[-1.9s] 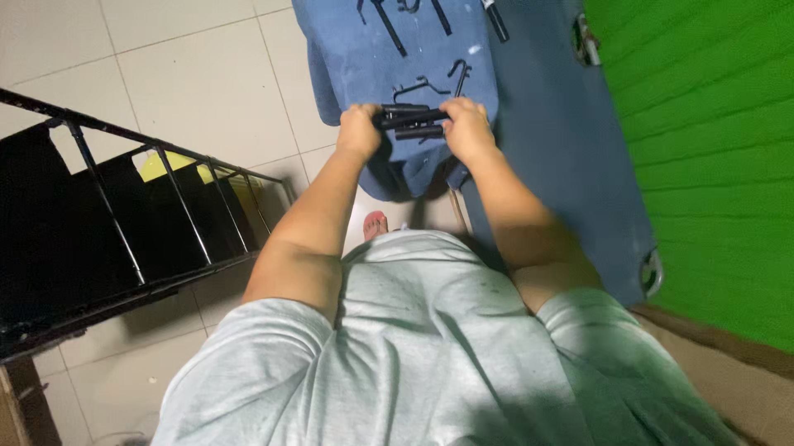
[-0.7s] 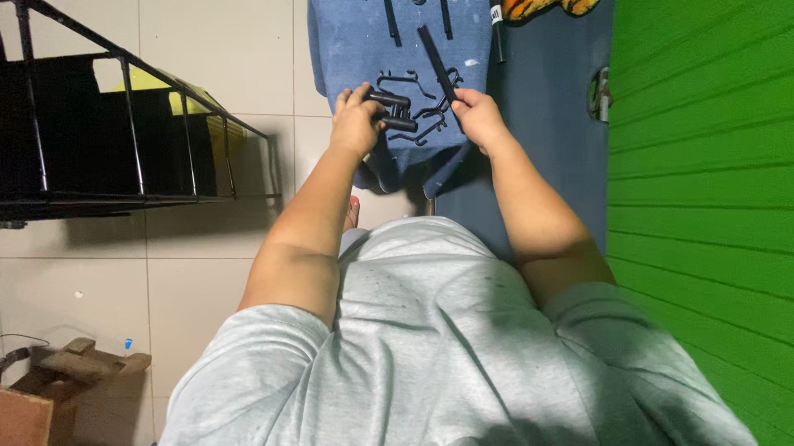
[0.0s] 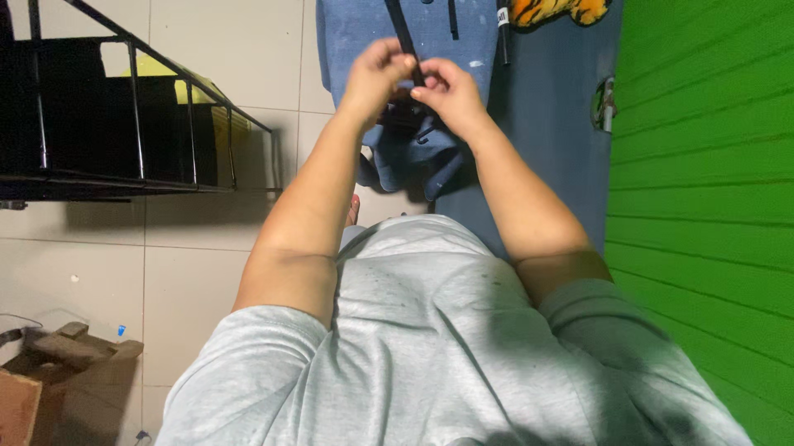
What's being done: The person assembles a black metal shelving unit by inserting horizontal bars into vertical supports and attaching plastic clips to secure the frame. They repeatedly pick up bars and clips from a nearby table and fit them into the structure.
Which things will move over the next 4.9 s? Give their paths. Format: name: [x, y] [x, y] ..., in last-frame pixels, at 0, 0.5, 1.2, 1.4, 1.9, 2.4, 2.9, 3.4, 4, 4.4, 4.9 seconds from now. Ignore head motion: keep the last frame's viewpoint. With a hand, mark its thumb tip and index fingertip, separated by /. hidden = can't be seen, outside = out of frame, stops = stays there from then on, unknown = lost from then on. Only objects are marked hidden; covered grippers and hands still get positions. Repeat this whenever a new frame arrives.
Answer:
short black metal tube: [403, 35] [332, 28] [368, 53] [381, 68] [331, 164] [350, 233] [336, 290] [319, 294] [158, 276] [32, 253] outside
left hand: [404, 62]/[403, 46] [339, 58]/[337, 45] [369, 87]/[363, 67] [381, 109]/[376, 81] [326, 197]/[323, 166] [251, 229]/[252, 209] [252, 261]/[257, 239] [214, 260]/[217, 239] [114, 277]/[115, 253] [54, 279]/[47, 252] outside
right hand: [416, 95]/[420, 72] [409, 134]/[408, 117] [413, 103]/[413, 97] [400, 107]/[397, 98] [316, 185]/[315, 173] [347, 233]/[349, 223] [340, 285]/[346, 271] [326, 286]/[328, 278] [152, 275]/[159, 260] [25, 273]/[25, 255] outside

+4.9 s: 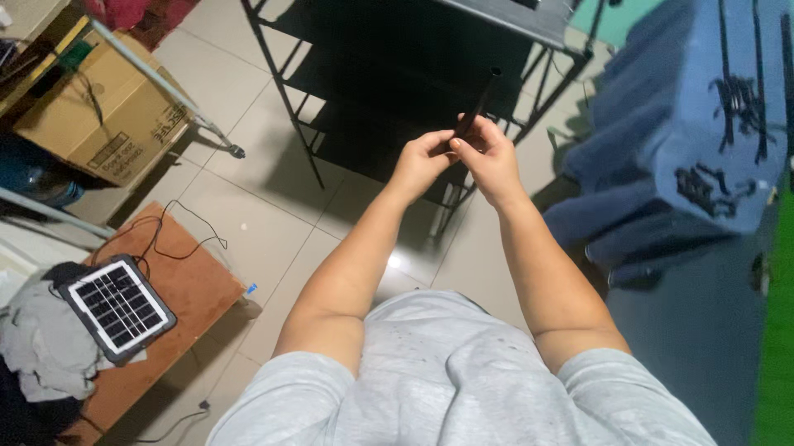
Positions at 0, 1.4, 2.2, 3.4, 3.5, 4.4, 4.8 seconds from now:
short black metal tube: [473, 111] outside [551, 174] [705, 127] [718, 127] [690, 141] [653, 168]
left hand: [454, 155]/[455, 134] outside [539, 189]/[565, 159] [701, 155]/[698, 150] [715, 148]/[715, 141] [690, 165]/[688, 149] [663, 184]/[657, 161]
right hand: [455, 142]/[461, 118] [459, 13]/outside [522, 200]/[533, 187] [694, 217]/[696, 212] [699, 207]/[701, 202] [747, 197]/[746, 186] [738, 225]/[737, 211]

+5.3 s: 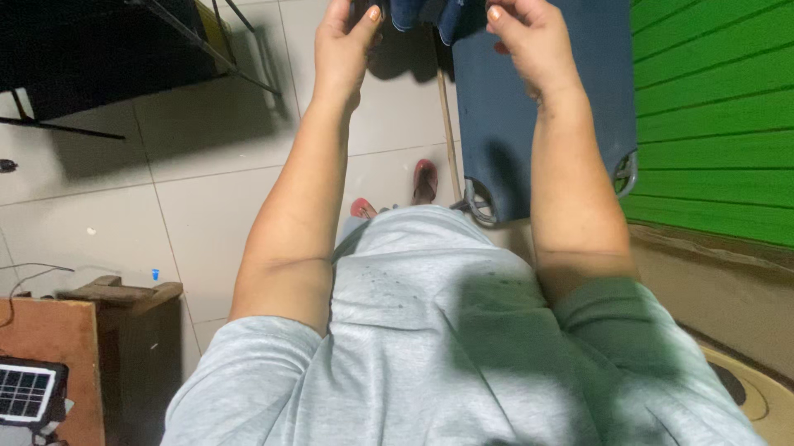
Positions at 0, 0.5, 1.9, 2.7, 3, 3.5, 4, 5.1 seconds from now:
short black metal tube: [360, 9] hidden outside outside outside outside outside outside
left hand: [379, 12]/outside [349, 11]/[346, 9] outside outside outside outside outside outside
right hand: [491, 15]/[486, 4] [471, 19]/[466, 14] outside outside outside outside outside outside

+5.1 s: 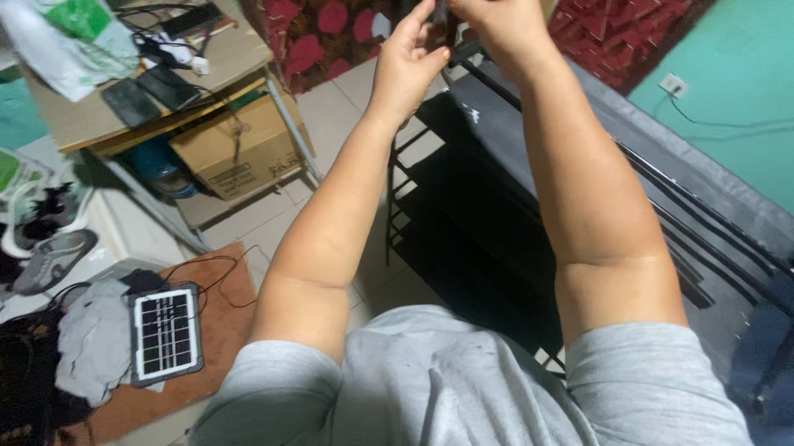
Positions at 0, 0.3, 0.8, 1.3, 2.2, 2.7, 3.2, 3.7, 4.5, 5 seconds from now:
short black metal tube: [440, 19] [500, 44] [545, 68] [555, 94] [511, 88] [513, 86] [520, 77] [520, 77] [520, 77] hidden
short black metal tube: [557, 190] [557, 190] [557, 190] [557, 190] [557, 190] [557, 190] [523, 159] [497, 115] [509, 125] [516, 95]
short black metal tube: [559, 200] [559, 200] [559, 200] [559, 200] [559, 200] [559, 200] [559, 200] [521, 138] [519, 137] [547, 146]
left hand: [448, 54]/[439, 4] [467, 83]/[469, 53] [444, 89]/[462, 73] [481, 93]/[486, 70] [458, 106]/[458, 84] [512, 173]/[532, 146] [473, 136]/[480, 118] [468, 105]/[466, 87] [491, 130]/[504, 111] [501, 124]/[516, 103]
right hand: outside [499, 37]/[498, 28] [550, 106]/[560, 86] [561, 128]/[572, 106] [531, 114]/[532, 91] [545, 113]/[545, 94] [530, 139]/[530, 120] [536, 169]/[544, 154] [561, 162]/[564, 132] [676, 171]/[682, 162]

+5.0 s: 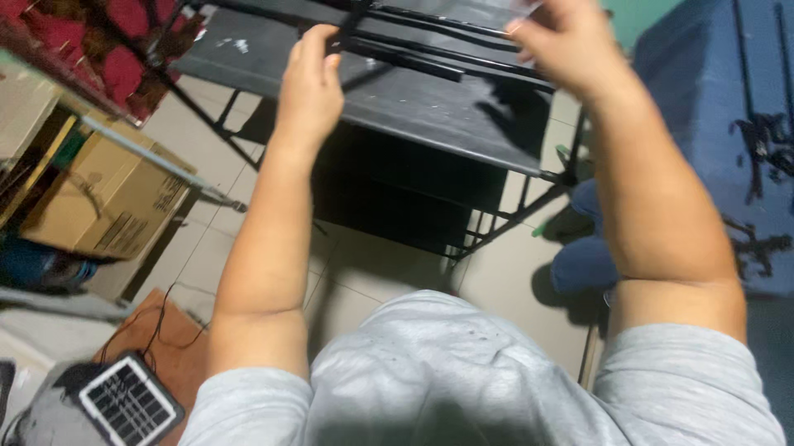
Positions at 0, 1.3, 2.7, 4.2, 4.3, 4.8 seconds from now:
short black metal tube: [352, 21] hidden [754, 250] [678, 72] [680, 52] outside
left hand: [336, 58]/[336, 31] outside [756, 255]/[755, 249] [686, 133]/[702, 87] [668, 105]/[680, 61] [624, 22]/outside
right hand: [506, 32]/[509, 20] outside outside [756, 62]/[736, 58] [757, 33]/[733, 39] outside

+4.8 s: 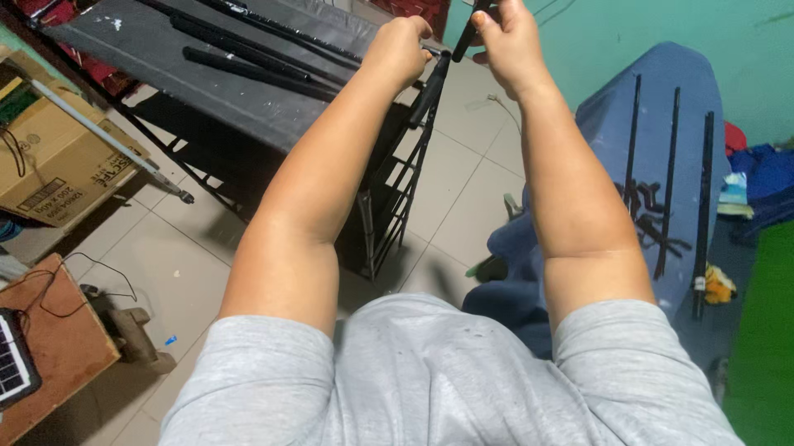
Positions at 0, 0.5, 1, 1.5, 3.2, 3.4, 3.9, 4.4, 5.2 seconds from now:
short black metal tube: [236, 43] [236, 43] [236, 43] [236, 43] [236, 43] [236, 43] [236, 43] [236, 43] outside
short black metal tube: [471, 25] outside outside outside [457, 17] [451, 20] [458, 29] stops
left hand: [429, 57]/[427, 34] [436, 65]/[447, 49] [434, 56]/[443, 51] [436, 56]/[444, 53] [394, 29]/[395, 17] [295, 55]/[296, 53] [244, 84]/[253, 75] [303, 98]/[312, 89] [245, 68]/[237, 49]
right hand: [476, 15]/[475, 3] [465, 9]/outside [462, 14]/outside [462, 15]/outside [445, 43]/[449, 21] [451, 40]/[466, 3] [462, 85]/[478, 57] [413, 106]/[415, 90] [262, 7]/[260, 6]

